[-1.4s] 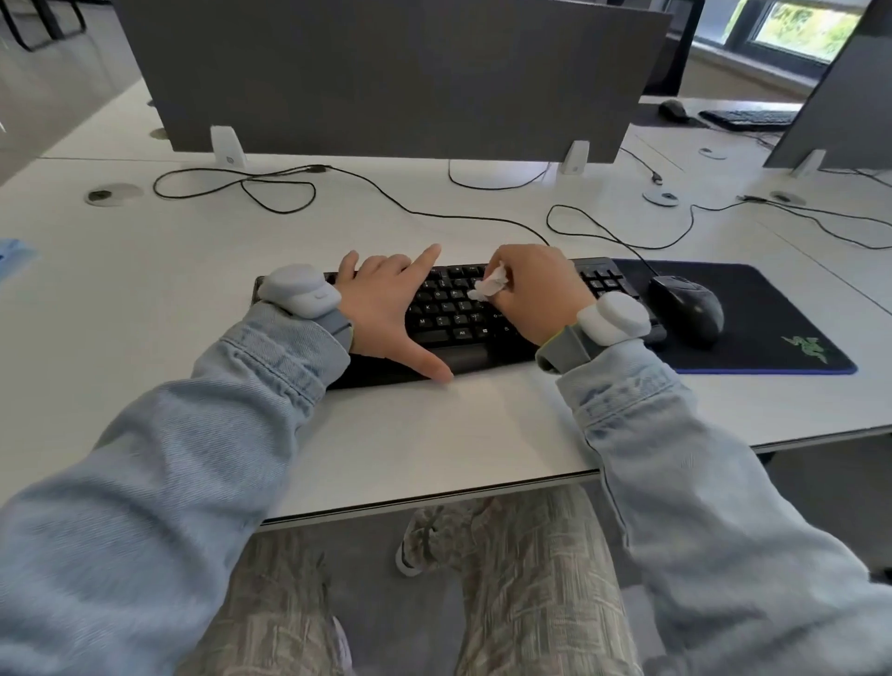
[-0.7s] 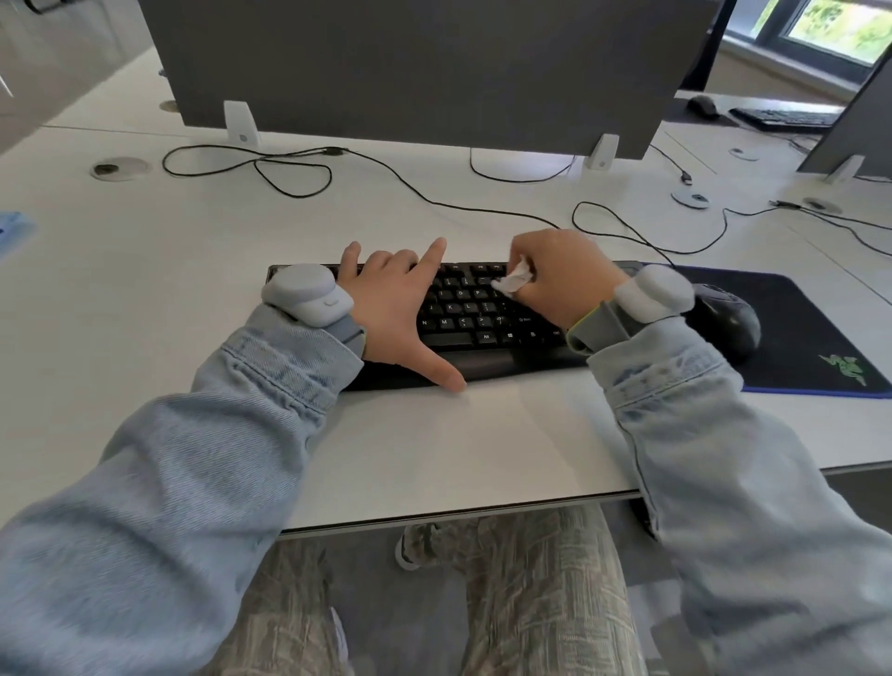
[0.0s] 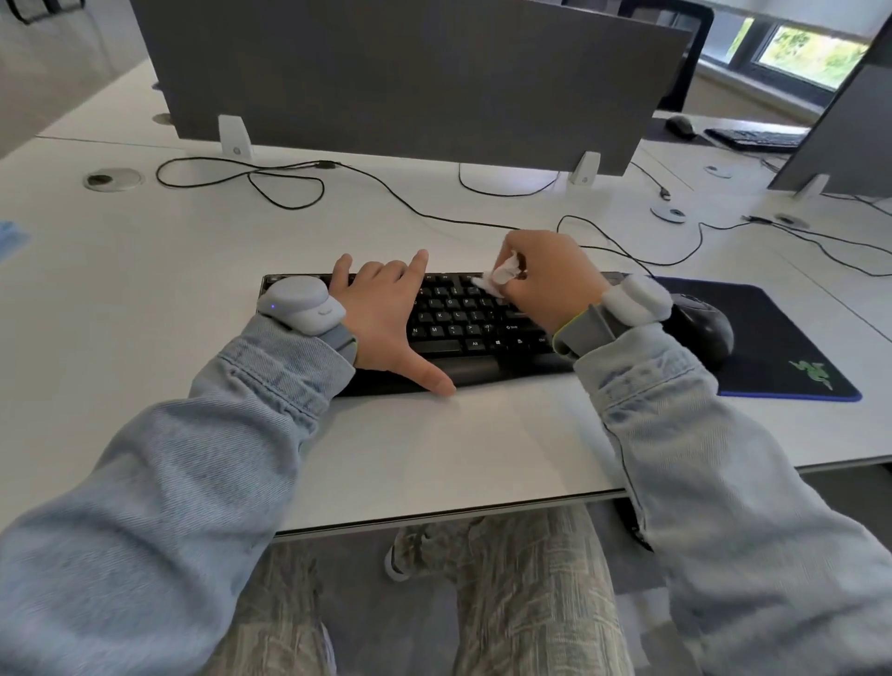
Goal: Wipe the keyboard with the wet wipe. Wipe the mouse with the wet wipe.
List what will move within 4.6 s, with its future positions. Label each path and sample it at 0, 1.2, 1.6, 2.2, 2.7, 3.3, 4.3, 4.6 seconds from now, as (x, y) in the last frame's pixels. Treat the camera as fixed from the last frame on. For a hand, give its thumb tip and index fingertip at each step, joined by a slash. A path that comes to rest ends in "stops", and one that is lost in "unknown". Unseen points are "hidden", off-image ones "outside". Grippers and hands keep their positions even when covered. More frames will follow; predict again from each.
white wet wipe: (498, 276) (461, 348) (562, 339) (628, 362) (245, 380) (472, 368) (735, 278) (698, 286)
left hand: (454, 391)/(422, 248) (459, 395)/(426, 254) (456, 392)/(429, 256) (428, 397)/(412, 253) (273, 418)/(265, 257) (440, 401)/(423, 261) (722, 356)/(664, 295) (729, 370)/(662, 305)
right hand: (499, 273)/(500, 277) (453, 343)/(466, 338) (557, 336)/(565, 336) (621, 359)/(620, 351) (250, 399)/(264, 356) (474, 358)/(487, 347) (742, 274)/(732, 273) (705, 287)/(698, 287)

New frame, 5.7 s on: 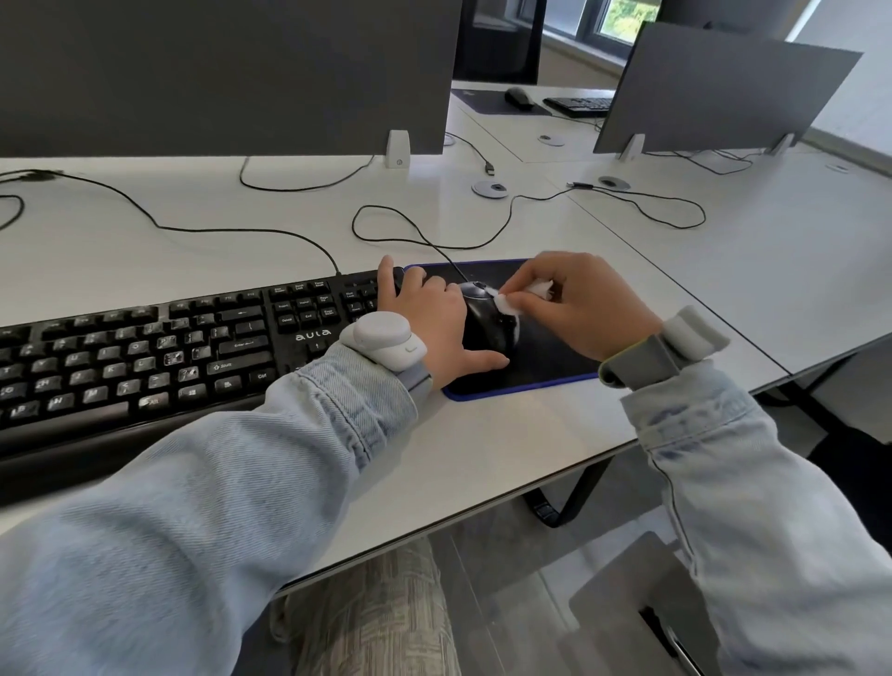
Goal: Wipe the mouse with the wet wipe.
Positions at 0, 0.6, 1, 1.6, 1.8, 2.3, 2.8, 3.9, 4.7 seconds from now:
white wet wipe: (513, 298) (485, 254) (486, 290) (505, 315) (510, 291) (496, 330) (528, 335) (513, 363) (515, 371)
left hand: (510, 356)/(449, 303) (509, 352)/(442, 313) (508, 355)/(443, 307) (508, 355)/(443, 313) (508, 354)/(442, 316) (508, 354)/(444, 319) (513, 370)/(481, 280) (515, 387)/(464, 288) (476, 324)/(476, 273)
right hand: (511, 297)/(507, 300) (486, 251)/(481, 255) (484, 289)/(475, 289) (503, 314)/(494, 310) (515, 288)/(502, 284) (502, 325)/(483, 327) (524, 335)/(514, 325) (502, 362)/(495, 359) (513, 361)/(517, 363)

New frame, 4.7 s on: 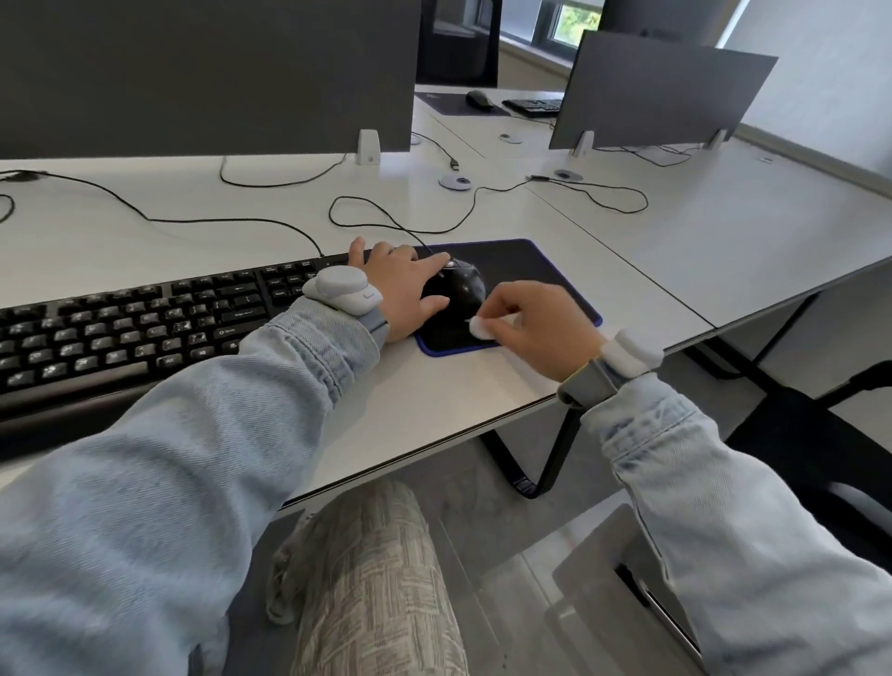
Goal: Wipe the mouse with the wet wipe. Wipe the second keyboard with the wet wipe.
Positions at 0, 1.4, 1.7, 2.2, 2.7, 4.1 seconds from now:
white wet wipe: (482, 328) outside outside hidden hidden outside
left hand: (448, 292)/(446, 250) outside outside unknown
right hand: (480, 319)/(484, 321) outside outside unknown

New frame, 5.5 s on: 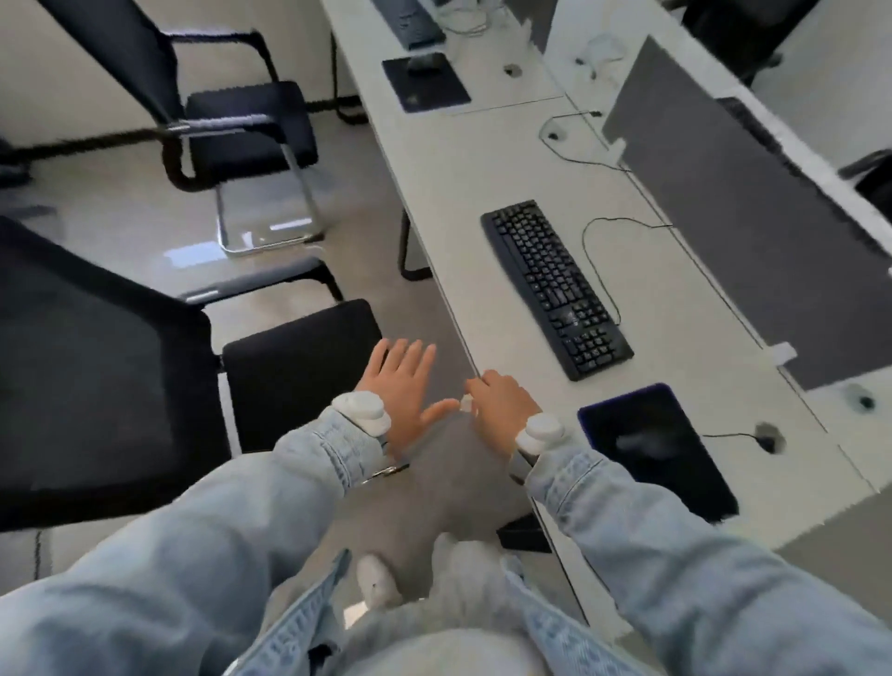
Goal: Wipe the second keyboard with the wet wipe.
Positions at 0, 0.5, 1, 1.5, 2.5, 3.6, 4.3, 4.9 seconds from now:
white wet wipe: (467, 404) (606, 343) (643, 331) (627, 332) (622, 327) (622, 331) (605, 306) (594, 299)
left hand: (456, 397)/(431, 344) (583, 304)/(574, 267) (624, 295)/(631, 278) (561, 299)/(608, 269) (529, 323)/(603, 293) (529, 312)/(600, 285) (523, 301)/(594, 275) (511, 295)/(578, 265)
right hand: (475, 402)/(472, 393) (616, 344)/(612, 335) (653, 338)/(651, 333) (632, 337)/(636, 336) (622, 323)/(622, 321) (621, 329)/(620, 327) (601, 304)/(603, 307) (592, 295)/(592, 296)

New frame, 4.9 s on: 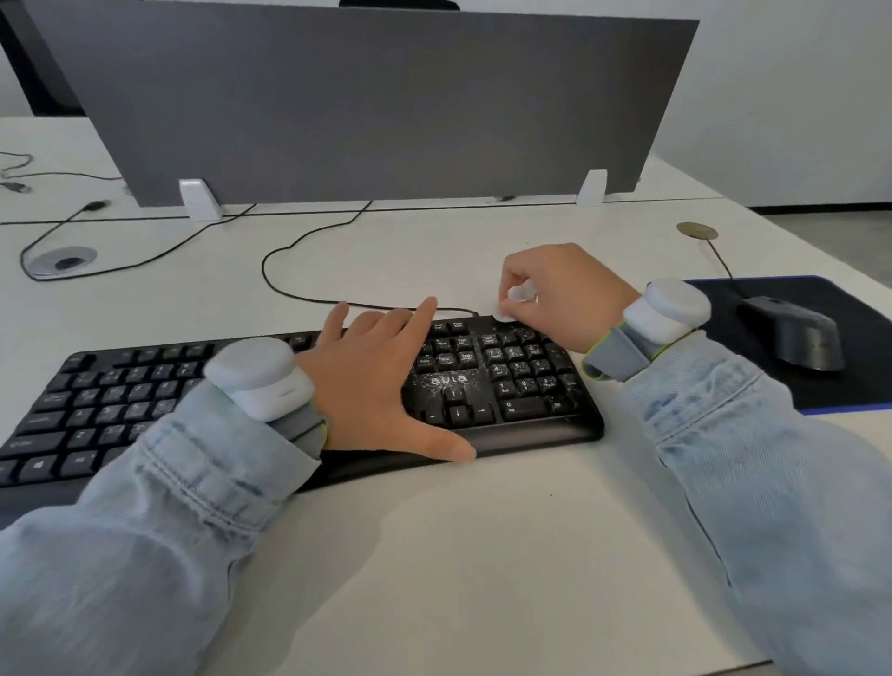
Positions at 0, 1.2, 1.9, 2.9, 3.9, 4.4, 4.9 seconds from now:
white wet wipe: (516, 298) (515, 312) (545, 302) (496, 311) (497, 310) (503, 312) (500, 303)
left hand: (468, 460)/(436, 292) (490, 459)/(445, 299) (482, 456)/(441, 316) (478, 461)/(442, 320) (492, 468)/(436, 331) (489, 465)/(433, 331) (485, 453)/(441, 308)
right hand: (504, 299)/(507, 301) (503, 312)/(515, 319) (552, 300)/(552, 308) (495, 313)/(497, 318) stops

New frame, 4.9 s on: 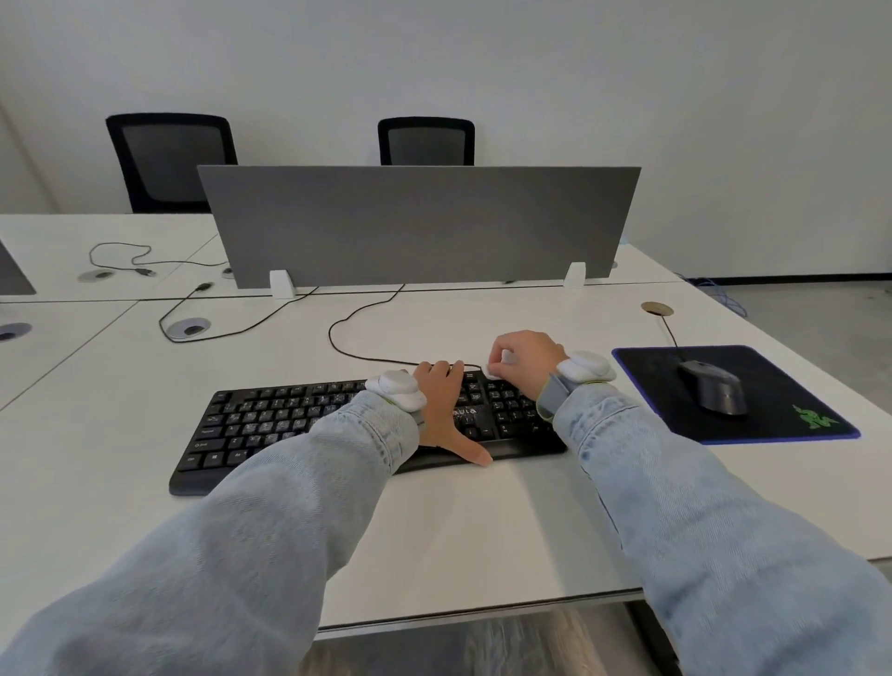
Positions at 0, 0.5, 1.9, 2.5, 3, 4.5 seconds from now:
white wet wipe: (499, 362) (498, 357) (518, 420) (506, 345) (515, 352) (538, 353)
left hand: (488, 463)/(459, 366) (499, 440)/(473, 340) (502, 437)/(468, 345) stops
right hand: (494, 368)/(496, 372) (490, 360)/(492, 363) (508, 415)/(520, 423) (496, 350)/(499, 351) (511, 349)/(515, 351) (532, 351)/(538, 354)

